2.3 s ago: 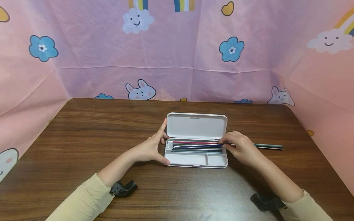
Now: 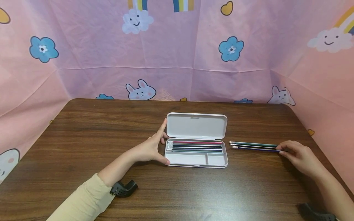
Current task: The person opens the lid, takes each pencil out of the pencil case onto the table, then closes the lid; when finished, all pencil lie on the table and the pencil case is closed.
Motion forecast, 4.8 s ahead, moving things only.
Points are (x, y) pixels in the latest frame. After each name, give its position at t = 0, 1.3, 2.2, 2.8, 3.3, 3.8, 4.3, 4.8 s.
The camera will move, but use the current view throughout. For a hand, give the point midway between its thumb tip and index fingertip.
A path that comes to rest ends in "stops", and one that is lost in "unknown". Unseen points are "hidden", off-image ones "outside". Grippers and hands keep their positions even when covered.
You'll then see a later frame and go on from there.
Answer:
right hand: (272, 152) (267, 149) (238, 146) (219, 145) (212, 146) (208, 146) stops

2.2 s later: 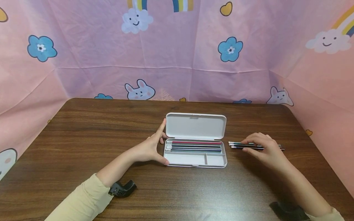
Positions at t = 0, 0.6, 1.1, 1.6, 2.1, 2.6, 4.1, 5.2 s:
red striped pencil: (194, 142) (194, 142) (194, 142) (194, 144) (194, 147) (195, 148) (222, 148) (252, 150)
right hand: (237, 147) (218, 145) (211, 146) (207, 147) (207, 148) (207, 148) (238, 149) (267, 153)

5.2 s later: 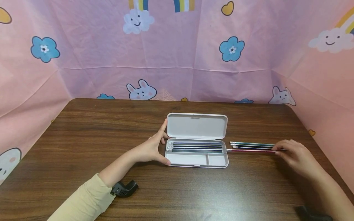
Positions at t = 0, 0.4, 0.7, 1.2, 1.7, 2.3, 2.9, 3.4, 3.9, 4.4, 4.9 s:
right hand: (268, 153) (273, 153) (273, 153) (272, 153) (268, 150) (242, 150) (219, 148) (211, 148) stops

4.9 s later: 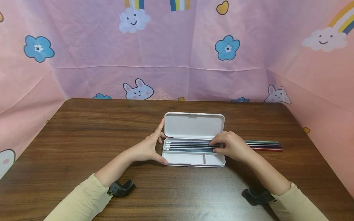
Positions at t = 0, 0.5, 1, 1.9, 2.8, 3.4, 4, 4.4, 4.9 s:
blue striped pencil: hidden (193, 146) (193, 148) (196, 148) (221, 149) (242, 153) (254, 151) stops
right hand: (205, 148) (206, 149) (206, 150) (211, 146) (238, 149) (259, 153) (268, 152) stops

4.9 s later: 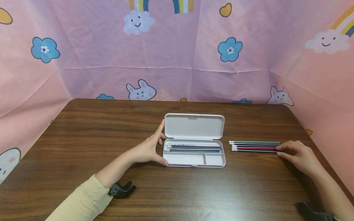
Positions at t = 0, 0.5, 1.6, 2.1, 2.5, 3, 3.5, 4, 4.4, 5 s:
black striped pencil: hidden hidden (193, 148) (193, 148) (193, 148) (193, 148) (193, 148) (195, 147) (201, 148) (217, 148)
right hand: (271, 151) (263, 149) (217, 148) (208, 148) (206, 148) (206, 148) (207, 147) (210, 146) (216, 146) (232, 149)

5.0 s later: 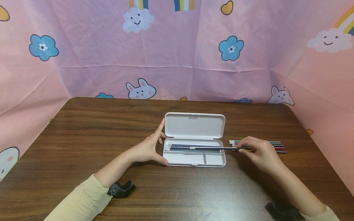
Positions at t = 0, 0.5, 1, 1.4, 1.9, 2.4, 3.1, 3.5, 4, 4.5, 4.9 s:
black striped pencil: (217, 148) (237, 149) (251, 153) (256, 153) (260, 154) (260, 154) (268, 154) stops
right hand: (233, 149) (251, 152) (263, 153) (267, 152) (271, 153) (272, 153) (268, 151) (258, 149) (229, 146) (215, 146) (206, 147)

